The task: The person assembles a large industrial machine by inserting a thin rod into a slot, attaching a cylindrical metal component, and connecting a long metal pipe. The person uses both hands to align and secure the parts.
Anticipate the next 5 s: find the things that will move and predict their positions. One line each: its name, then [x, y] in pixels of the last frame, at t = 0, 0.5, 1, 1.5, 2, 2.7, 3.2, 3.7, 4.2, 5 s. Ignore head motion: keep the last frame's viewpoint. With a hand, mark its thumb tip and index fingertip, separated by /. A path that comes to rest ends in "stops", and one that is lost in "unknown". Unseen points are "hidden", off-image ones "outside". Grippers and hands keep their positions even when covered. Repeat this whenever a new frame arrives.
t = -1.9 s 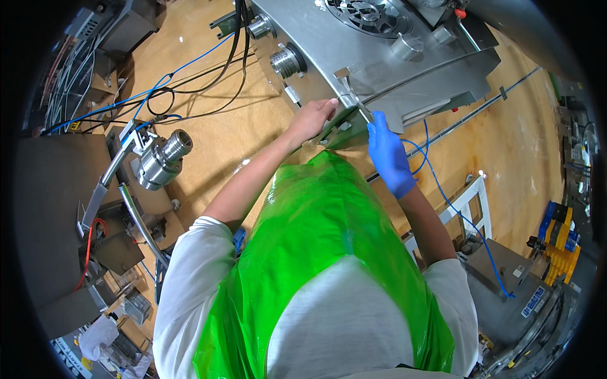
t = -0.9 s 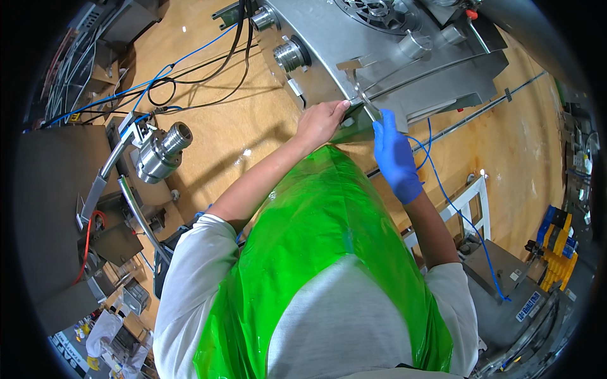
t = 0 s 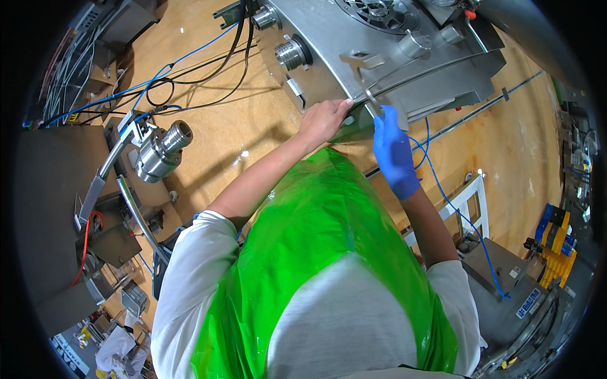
thin metal rod: [381, 80] [381, 80] [386, 91] [374, 78] [343, 58] [374, 77] [357, 102] [353, 140] [346, 176] [261, 173]
T-shaped metal wrench: [374, 103] [365, 107] [371, 105] [390, 102] [437, 98] [421, 95] stops
left hand: [349, 103]/[342, 117] [349, 101]/[346, 112] [345, 99]/[338, 113] [354, 93]/[347, 113] [326, 97]/[327, 118] [343, 101]/[340, 121] [355, 101]/[350, 120] [354, 143]/[338, 154] [347, 177]/[329, 182] [345, 180]/[332, 185]
right hand: [372, 122]/[377, 113] [372, 124]/[376, 115] [378, 122]/[382, 116] [394, 116]/[398, 110] [431, 107]/[437, 97] [428, 79]/[435, 89] [370, 98]/[376, 88] [361, 141]/[368, 143] [352, 176]/[356, 183] [352, 182]/[358, 181]

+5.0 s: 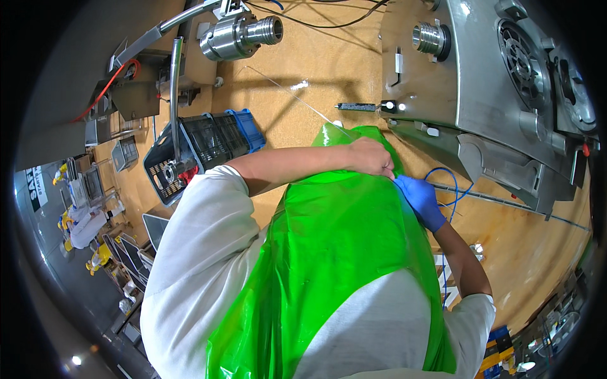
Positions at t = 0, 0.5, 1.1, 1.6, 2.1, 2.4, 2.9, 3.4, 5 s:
thin metal rod: [322, 116] [331, 140] [328, 128] [329, 122] [339, 110] [341, 141] [343, 133] [409, 132] [489, 118]
left hand: [393, 179]/[378, 173] [394, 174]/[384, 174] [397, 171]/[393, 169] [391, 171]/[392, 167] [394, 178]/[387, 171] [396, 177]/[390, 175] [391, 178]/[389, 175] [399, 134]/[389, 136] [503, 20]/[507, 30]
right hand: [396, 184]/[400, 186] [398, 178]/[397, 183] [400, 174]/[405, 175] [398, 173]/[404, 175] [394, 186]/[397, 184] [394, 189]/[397, 185] [395, 186]/[400, 185] [436, 163]/[441, 158] [442, 217]/[438, 203]

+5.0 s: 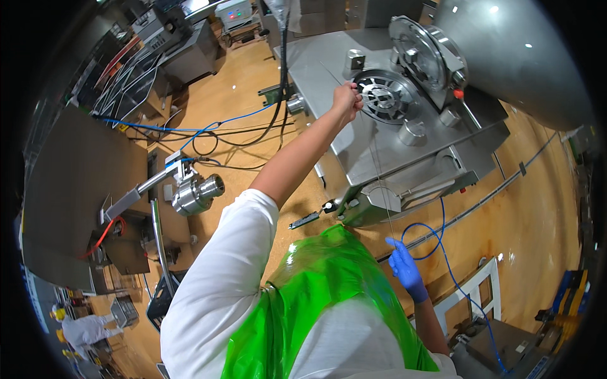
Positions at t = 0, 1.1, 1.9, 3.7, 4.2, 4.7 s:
thin metal rod: [376, 161] [315, 158] [344, 157] [361, 162] [447, 213] [420, 210]
left hand: [347, 82]/[353, 86] [307, 71]/[308, 74] [330, 78]/[324, 78] [331, 74]/[331, 74] [350, 80]/[345, 66] [340, 298]/[353, 307]
right hand: [395, 253]/[386, 247] [372, 238]/[361, 233] [367, 244]/[359, 231] [428, 223]/[413, 213] [455, 217]/[441, 213] [437, 244]/[432, 230]

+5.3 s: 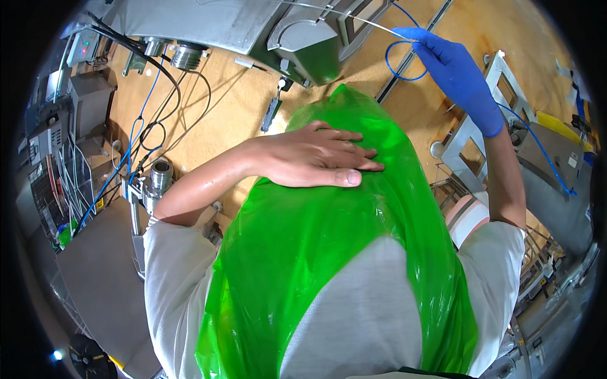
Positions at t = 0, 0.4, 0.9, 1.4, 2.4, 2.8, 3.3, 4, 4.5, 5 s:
thin metal rod: [356, 18] [311, 3] [358, 4] [371, 25] [369, 98] [337, 106] [344, 97] [348, 96] [333, 94] [338, 100]
left hand: [356, 183]/[371, 164] [348, 138]/[339, 139] [240, 7]/outside [273, 18]/[255, 25] [323, 96]/[324, 90] [330, 112]/[330, 110] [335, 100]/[336, 97] [344, 99]/[343, 98] [327, 99]/[329, 89] [331, 113]/[328, 110]
right hand: [418, 50]/[405, 35] [442, 50]/[427, 31] [472, 64]/[458, 45] [461, 67]/[454, 52] [341, 102]/[339, 94] [342, 118]/[335, 111] [352, 99]/[357, 96] [354, 102]/[355, 98] [358, 99]/[354, 92] [359, 113]/[348, 104]

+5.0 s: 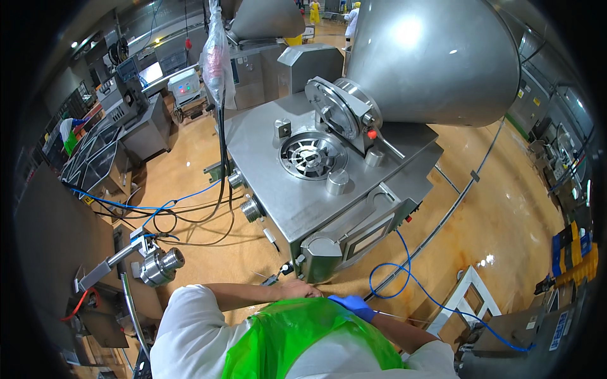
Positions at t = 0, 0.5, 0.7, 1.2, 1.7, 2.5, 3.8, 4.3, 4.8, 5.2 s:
thin metal rod: [322, 296] [317, 294] [317, 294] [336, 279] [302, 188] [202, 335] [129, 339] [125, 333] [127, 324] [131, 308]
left hand: [315, 302]/[313, 300] [319, 299]/[319, 296] [315, 299]/[320, 295] [313, 272]/[311, 271] [213, 166]/[204, 166] [161, 328]/[163, 317] outside outside outside outside
right hand: [333, 309]/[328, 301] [331, 312]/[327, 300] [331, 311]/[326, 300] [365, 282]/[365, 279] [398, 230]/[399, 230] [261, 341]/[261, 350] [137, 342]/[137, 342] [134, 338]/[135, 339] [140, 321]/[137, 319] [136, 303]/[134, 300]

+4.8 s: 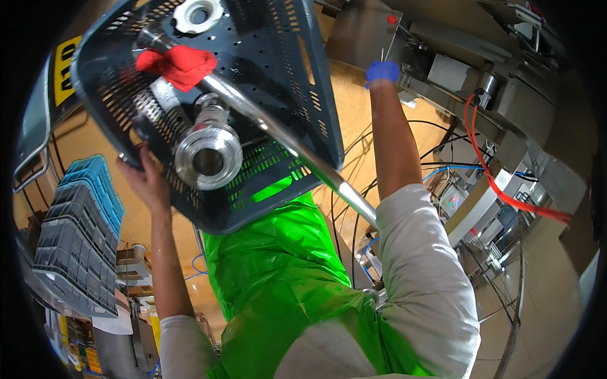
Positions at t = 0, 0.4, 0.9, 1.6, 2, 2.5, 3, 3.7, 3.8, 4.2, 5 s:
thin metal rod: [389, 49] [390, 51] [411, 64] [402, 58] [398, 47] hidden hidden hidden hidden hidden hidden
left hand: [143, 148]/[135, 146] [132, 164]/[124, 164] [120, 181]/[110, 184] [121, 178]/[112, 182] [122, 178]/[113, 182] [119, 183]/[111, 186] [119, 178]/[108, 182] [115, 195]/[104, 196] [116, 191]/[104, 194] [123, 183]/[110, 181] [155, 134]/[127, 132]
right hand: [368, 88]/[373, 75] [386, 78]/[392, 71] [393, 77]/[401, 76] [395, 76]/[401, 74] [396, 55]/[397, 59] [402, 54]/[403, 62] [402, 57]/[406, 61] [401, 62]/[406, 66] [406, 55]/[409, 60] [397, 49]/[405, 57] [380, 158]/[383, 144]

